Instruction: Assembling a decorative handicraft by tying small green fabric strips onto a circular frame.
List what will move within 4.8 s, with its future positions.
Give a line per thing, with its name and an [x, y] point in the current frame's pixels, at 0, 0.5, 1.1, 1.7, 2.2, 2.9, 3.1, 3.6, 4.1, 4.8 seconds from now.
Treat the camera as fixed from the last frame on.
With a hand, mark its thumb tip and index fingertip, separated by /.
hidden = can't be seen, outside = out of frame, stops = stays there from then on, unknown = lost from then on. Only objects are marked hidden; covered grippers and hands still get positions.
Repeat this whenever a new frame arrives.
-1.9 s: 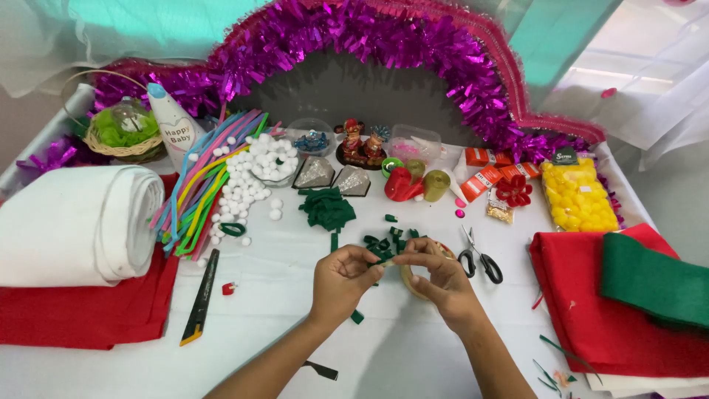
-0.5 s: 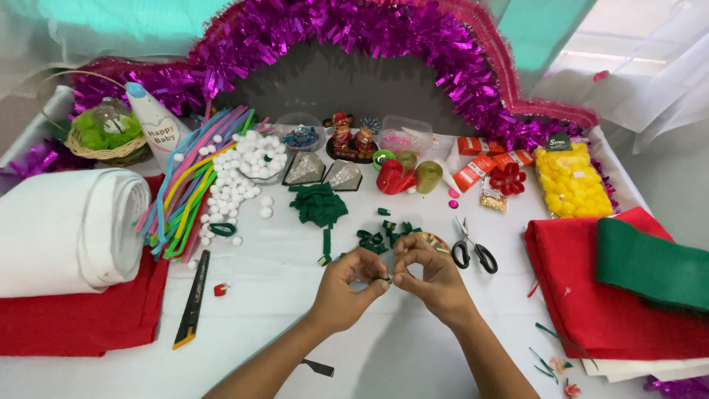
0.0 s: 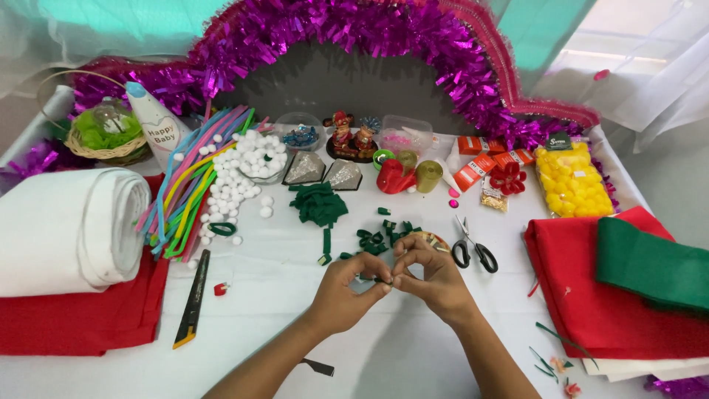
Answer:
small green felt strip: [387, 283] [386, 284] [387, 282] [392, 287] [393, 291] [390, 306] [392, 310] [373, 271] [375, 268] [376, 264]
left hand: [391, 283]/[388, 279] [391, 285]/[387, 281] [390, 286]/[385, 279] [393, 286]/[389, 284] [394, 288]/[391, 291] [397, 314]/[394, 287] [396, 320]/[395, 306] [385, 275]/[376, 271] [387, 275]/[379, 269] [370, 263]/[370, 261]
right hand: [390, 279]/[395, 277] [399, 275]/[398, 269] [392, 284]/[395, 284] [392, 283]/[392, 288] [389, 286]/[390, 290] [392, 310]/[390, 275] [401, 318]/[383, 277] [423, 264]/[416, 248] [384, 270]/[382, 261] [412, 255]/[400, 254]

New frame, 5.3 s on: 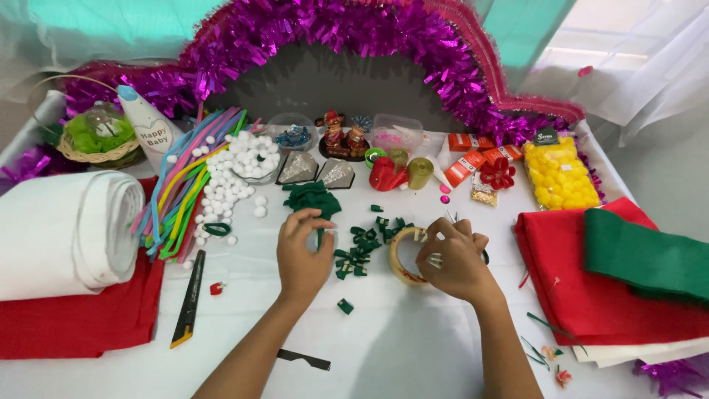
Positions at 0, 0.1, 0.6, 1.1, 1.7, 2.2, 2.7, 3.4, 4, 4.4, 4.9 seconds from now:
small green felt strip: hidden hidden hidden hidden hidden [295, 205] [286, 201] [254, 207] [347, 241] [366, 261] [366, 260]
left hand: [326, 232]/[331, 230] [317, 228]/[323, 227] [291, 225]/[300, 216] [316, 219]/[306, 215] [313, 210]/[311, 202] [298, 208]/[302, 203] [282, 207]/[280, 206] [262, 196]/[266, 190] [365, 247]/[355, 242] [384, 268]/[369, 255] [383, 266]/[373, 261]
right hand: [426, 270]/[419, 268] [422, 271]/[421, 268] [418, 258]/[415, 255] [380, 269]/[377, 267] [375, 277]/[372, 274] [378, 276]/[374, 275] [378, 277]/[375, 276] [378, 278]/[374, 277] [382, 279]/[406, 262] [381, 280]/[406, 279] [379, 283]/[398, 283]

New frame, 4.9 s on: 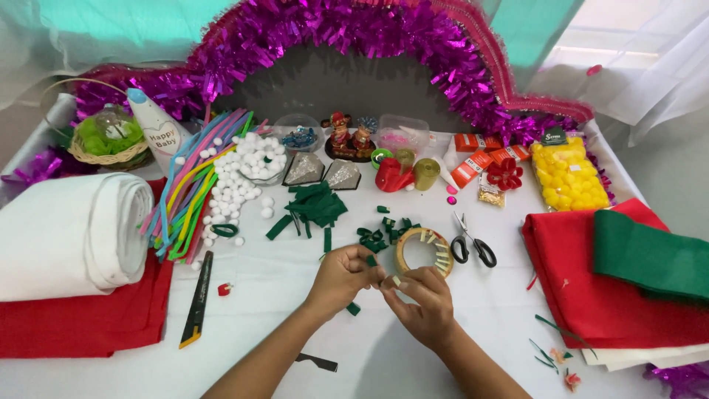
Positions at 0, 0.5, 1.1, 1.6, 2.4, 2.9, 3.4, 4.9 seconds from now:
small green felt strip: [371, 263] [382, 269] [387, 274] [387, 270] [387, 267] [388, 269] stops
right hand: [384, 286]/[403, 286] [388, 279]/[415, 267] [390, 275]/[418, 258] [393, 272]/[422, 254] [391, 272]/[396, 269] [391, 270]/[398, 269] [392, 268]/[398, 268] [395, 271]/[391, 278]

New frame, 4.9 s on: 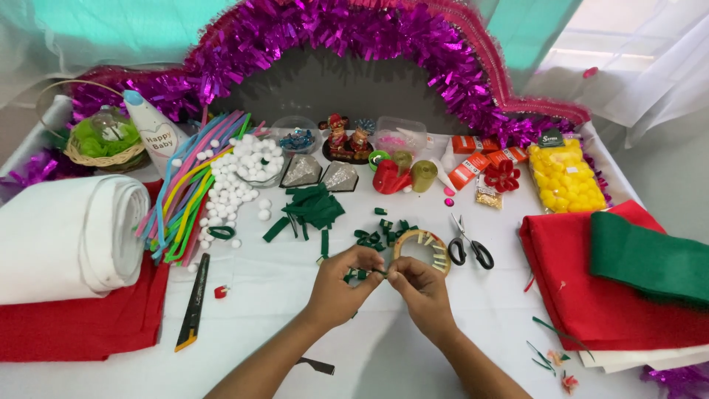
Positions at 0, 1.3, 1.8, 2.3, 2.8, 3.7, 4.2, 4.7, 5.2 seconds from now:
left hand: [383, 274]/[382, 264] [386, 279]/[385, 278] [382, 272]/[378, 264] [382, 278]/[373, 272] [382, 273]/[375, 263] [380, 273]/[373, 262] [328, 233]/[327, 225] [282, 225]/[286, 208] [270, 226]/[272, 204]
right hand: [391, 272]/[388, 279] [388, 274]/[387, 266] [387, 273]/[381, 273] [381, 284]/[382, 281] [386, 270]/[386, 273] [385, 272]/[388, 274] [432, 249]/[416, 243] [421, 248]/[427, 240] [426, 236]/[427, 238]

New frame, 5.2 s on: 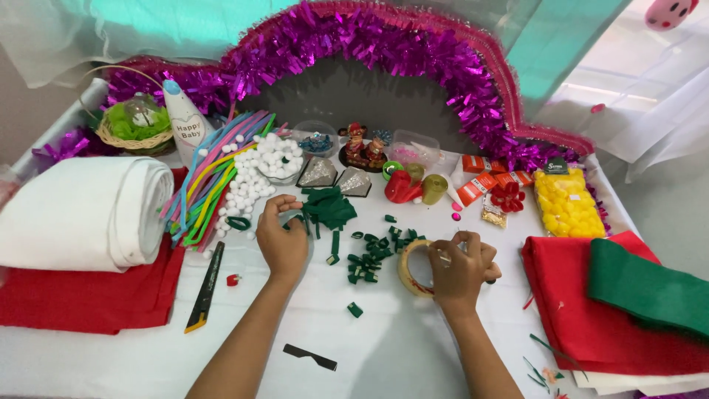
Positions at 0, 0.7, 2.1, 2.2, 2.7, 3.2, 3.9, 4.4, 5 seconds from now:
small green felt strip: hidden [306, 221] [365, 250] [368, 251] [375, 258] [373, 261] [376, 259] stops
left hand: [290, 223]/[295, 202] [314, 221]/[316, 216] [371, 258]/[367, 248] [371, 259]/[369, 245] [375, 261]/[375, 254] [374, 264]/[368, 259] [372, 262]/[378, 257] [383, 267]/[381, 262] [380, 263]/[379, 265]
right hand: [436, 247]/[436, 250] [436, 247]/[437, 249] [389, 284]/[393, 288] [386, 291]/[389, 293] [384, 299]/[386, 302] [383, 300]/[385, 303] [391, 295]/[390, 299] [393, 295]/[393, 298] [397, 289]/[398, 292]

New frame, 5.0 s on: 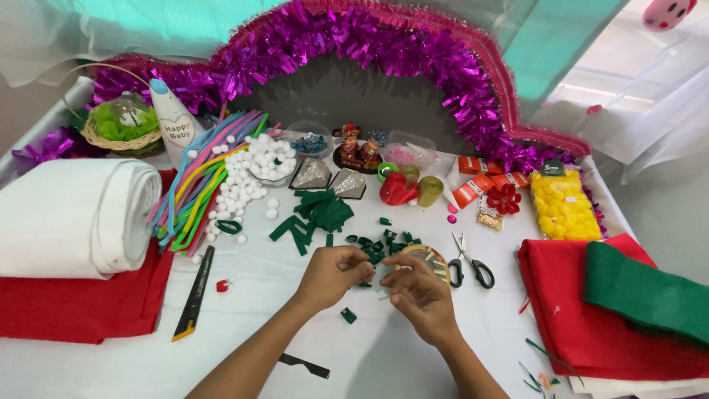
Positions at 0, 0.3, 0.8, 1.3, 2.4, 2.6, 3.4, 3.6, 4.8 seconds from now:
small green felt strip: [371, 266] [375, 271] [384, 282] stops
left hand: [372, 266]/[371, 268] [377, 274]/[377, 269] [382, 285]/[385, 277] [381, 284]/[383, 277] [381, 284]/[384, 275] [379, 284]/[384, 274] [383, 289]/[387, 278] [384, 289]/[388, 278] [385, 286]/[384, 272]
right hand: [389, 294]/[391, 296] [404, 271]/[402, 271] [397, 273]/[393, 276] [392, 276]/[387, 281] [389, 280]/[384, 283] [388, 283]/[383, 283] [388, 287]/[385, 287] [389, 286]/[385, 286] [394, 281]/[389, 281]

